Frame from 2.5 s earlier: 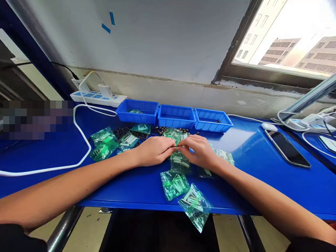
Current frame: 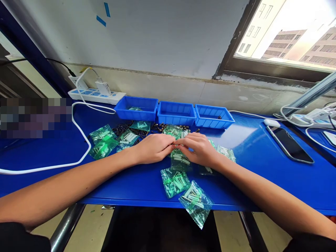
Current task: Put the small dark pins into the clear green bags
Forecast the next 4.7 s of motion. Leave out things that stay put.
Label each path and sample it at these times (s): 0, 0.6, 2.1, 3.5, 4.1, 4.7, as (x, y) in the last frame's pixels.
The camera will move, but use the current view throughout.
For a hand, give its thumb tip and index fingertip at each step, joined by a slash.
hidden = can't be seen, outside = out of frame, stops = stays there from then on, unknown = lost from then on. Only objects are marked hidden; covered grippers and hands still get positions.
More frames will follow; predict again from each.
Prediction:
small dark pin: (175, 143) (176, 143) (177, 143) (200, 117) (198, 117) hidden
right hand: (178, 146)/(175, 146) (178, 145)/(177, 144) (179, 143)/(178, 144) (205, 117)/(202, 119) (203, 118)/(199, 119) (198, 127)/(196, 130)

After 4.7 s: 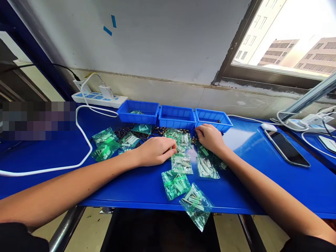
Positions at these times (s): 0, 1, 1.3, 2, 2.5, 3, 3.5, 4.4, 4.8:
small dark pin: hidden (194, 129) (178, 138) (174, 148) (174, 149) (175, 147) stops
right hand: (198, 130)/(195, 134) (195, 131)/(192, 129) (183, 143)/(178, 143) (179, 149)/(176, 151) (179, 150)/(175, 152) (180, 147)/(177, 149) (180, 146)/(177, 148) (179, 146)/(178, 150) (179, 146)/(179, 151)

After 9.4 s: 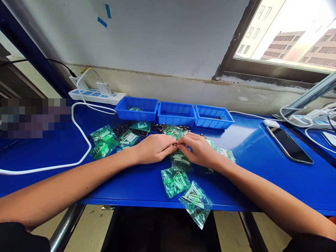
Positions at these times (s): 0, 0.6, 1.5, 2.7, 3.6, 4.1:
right hand: (178, 144)/(179, 148) (180, 145)/(178, 147) (178, 145)/(178, 148) (183, 141)/(181, 144) (211, 116)/(209, 121) (184, 136)/(182, 134)

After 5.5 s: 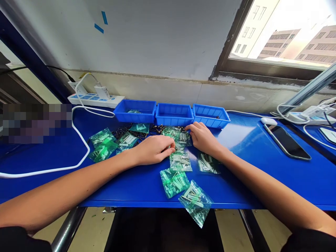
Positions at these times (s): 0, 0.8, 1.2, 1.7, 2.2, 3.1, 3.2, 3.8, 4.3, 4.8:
small dark pin: hidden hidden hidden hidden (185, 128) (173, 146) (172, 147) (173, 146) stops
right hand: (192, 133)/(184, 132) (191, 132)/(183, 128) (192, 131)/(183, 129) (192, 131)/(183, 129) (192, 130)/(184, 129) (181, 148)/(173, 151) (179, 148)/(173, 151) (178, 146)/(173, 148) (177, 146)/(176, 146) (177, 145)/(177, 149)

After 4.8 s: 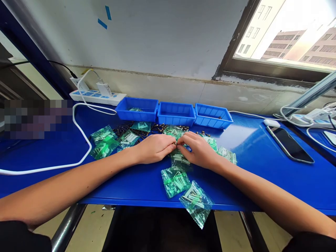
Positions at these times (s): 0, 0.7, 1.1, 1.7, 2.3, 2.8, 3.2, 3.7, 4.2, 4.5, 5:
clear green bag: (175, 182) (175, 182) (175, 182) (175, 182) (175, 182) (175, 182) (175, 182) (175, 182) (175, 182) (180, 167) (169, 157)
clear green bag: (196, 203) (196, 203) (196, 203) (196, 203) (196, 203) (196, 203) (196, 203) (196, 203) (196, 203) (193, 174) (176, 155)
left hand: (175, 146)/(169, 151) (175, 146)/(170, 150) (173, 145)/(171, 150) (174, 146)/(171, 150) (174, 146)/(171, 150) (175, 146)/(170, 150) (175, 147)/(170, 150) (177, 147)/(172, 148) (187, 221)/(201, 209) (186, 196)/(198, 184) (177, 150)/(178, 148)
right hand: (179, 145)/(179, 148) (179, 145)/(179, 148) (180, 143)/(179, 146) (179, 143)/(178, 145) (179, 143)/(178, 145) (179, 143)/(178, 145) (180, 143)/(178, 145) (179, 141)/(175, 143) (179, 141)/(176, 142) (180, 140)/(176, 142) (181, 139)/(179, 142)

